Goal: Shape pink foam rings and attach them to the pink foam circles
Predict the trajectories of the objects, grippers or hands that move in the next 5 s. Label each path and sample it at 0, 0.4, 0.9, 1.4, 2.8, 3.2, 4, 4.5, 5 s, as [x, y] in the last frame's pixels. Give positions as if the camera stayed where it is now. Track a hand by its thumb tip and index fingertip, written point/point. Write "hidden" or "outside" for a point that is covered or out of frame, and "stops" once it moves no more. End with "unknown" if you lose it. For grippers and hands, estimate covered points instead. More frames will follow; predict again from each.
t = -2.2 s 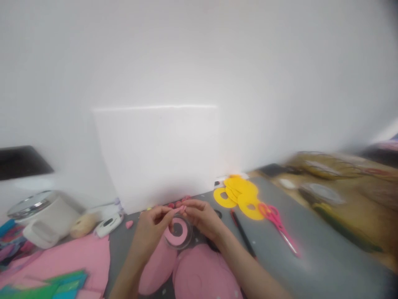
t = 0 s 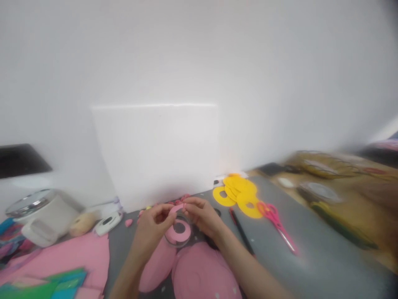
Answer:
left hand: [179, 211]/[180, 210] [184, 213]/[185, 215] [182, 208]/[183, 216] [182, 208]/[183, 220] [180, 209]/[182, 223] [178, 208]/[180, 218] [179, 208]/[183, 216] stops

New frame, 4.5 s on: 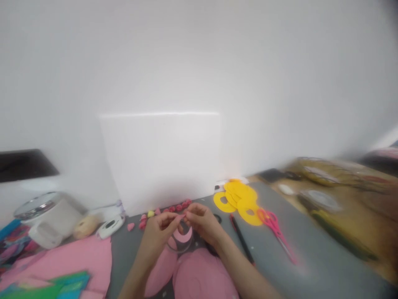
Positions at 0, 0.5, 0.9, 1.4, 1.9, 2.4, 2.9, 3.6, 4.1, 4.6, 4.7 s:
pink foam spiral ring: [183, 232] [183, 230] [181, 224] [183, 229] [181, 224] stops
left hand: [183, 216]/[186, 222] [183, 216]/[185, 221] [182, 215]/[184, 214] [185, 217]/[187, 224] [183, 215]/[184, 224] [184, 217]/[186, 226] [183, 215]/[185, 222] [184, 219]/[182, 213] [185, 220]/[185, 215] [184, 224]/[188, 224] [185, 225]/[187, 225]

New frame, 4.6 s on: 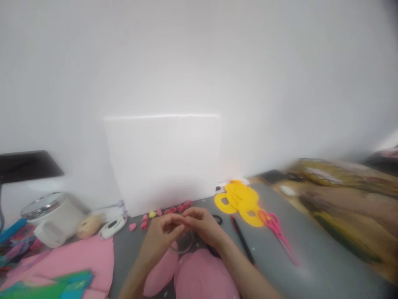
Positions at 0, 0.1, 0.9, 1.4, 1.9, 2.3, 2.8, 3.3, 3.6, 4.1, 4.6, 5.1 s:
pink foam spiral ring: [185, 224] [185, 223] [183, 220] [183, 221] [183, 220] [182, 219] hidden hidden hidden [157, 219] stops
thin roll of tape: [182, 238] [182, 238] [182, 238] [182, 238] [182, 238] [182, 238] [181, 235] [173, 234] [169, 223] [167, 219] [165, 215] [166, 219]
black-handled scissors: [216, 228] [216, 228] [216, 228] [216, 228] [216, 228] [216, 228] [216, 228] [216, 228] [208, 243] [207, 237] outside hidden
left hand: [185, 225]/[189, 225] [186, 226]/[188, 226] [183, 222]/[182, 224] [184, 221]/[185, 227] [184, 222]/[187, 226] [182, 221]/[184, 228] [185, 238]/[185, 246] [175, 229]/[168, 239] [165, 222]/[161, 228] [161, 220]/[159, 223] [157, 218]/[155, 219] [160, 220]/[158, 222]
right hand: [186, 220]/[183, 217] [185, 221]/[185, 219] [184, 221]/[182, 219] [184, 220]/[184, 220] [183, 222]/[185, 222] [185, 216]/[182, 218] [192, 213]/[188, 212] [196, 210]/[190, 209] [218, 249]/[207, 232] [210, 235]/[203, 220] [196, 273]/[174, 262] [208, 288]/[167, 286]

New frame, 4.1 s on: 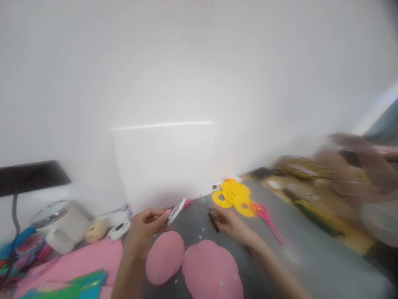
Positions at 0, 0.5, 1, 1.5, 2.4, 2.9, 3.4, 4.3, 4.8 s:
pink foam spiral ring: [168, 213] [166, 213] [168, 213] [172, 214] [173, 213] [177, 213] [181, 212] [186, 213] [183, 209]
thin roll of tape: [177, 212] [175, 208] [177, 211] [181, 216] [183, 218] [181, 234] [183, 247] stops
black-handled scissors: [212, 219] [196, 248] [200, 253] [195, 245] [199, 245] [210, 246] [205, 248] [206, 223] [207, 223]
left hand: [171, 213]/[169, 217] [169, 212]/[165, 214] [171, 212]/[169, 216] [174, 217]/[171, 220] [176, 218]/[172, 221] [185, 220]/[178, 229] [184, 213]/[181, 218] [190, 213]/[187, 219] [186, 209]/[183, 214]
right hand: [212, 224]/[205, 213] [205, 247]/[186, 245] [216, 252]/[183, 260] [203, 249]/[181, 255] [196, 257]/[191, 265] [207, 291]/[191, 246] [197, 261]/[193, 233] [211, 224]/[203, 222] [217, 238]/[202, 222]

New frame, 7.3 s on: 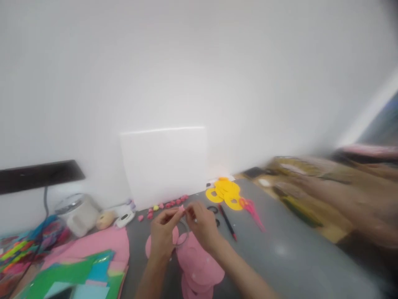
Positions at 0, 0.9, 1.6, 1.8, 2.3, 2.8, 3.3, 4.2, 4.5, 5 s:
left hand: [181, 211]/[180, 210] [184, 225]/[185, 215] [180, 223]/[182, 215] [178, 222]/[183, 216] [183, 225]/[185, 218] [180, 220]/[185, 217] [179, 221]/[184, 216] [176, 213]/[177, 214] stops
right hand: [188, 211]/[186, 214] [184, 206]/[184, 208] [183, 212]/[184, 216] [183, 213]/[184, 216] [185, 215]/[186, 218] [183, 215]/[183, 214] [183, 214]/[183, 213] [178, 213]/[177, 214] stops

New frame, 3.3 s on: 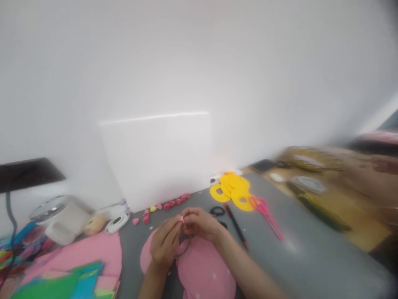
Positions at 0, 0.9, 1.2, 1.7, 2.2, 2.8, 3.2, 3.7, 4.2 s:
pink foam spiral ring: [182, 218] [176, 216] [176, 216] [176, 217] [170, 215] [175, 216] stops
left hand: [179, 229]/[185, 225] [174, 219]/[175, 220] [174, 219]/[175, 220] [174, 220]/[174, 220] [169, 219]/[168, 218] [173, 219]/[176, 219] stops
right hand: [183, 221]/[184, 219] [177, 220]/[176, 221] [177, 220]/[176, 222] [179, 220]/[178, 224] [184, 214]/[183, 212] [179, 218]/[178, 221] stops

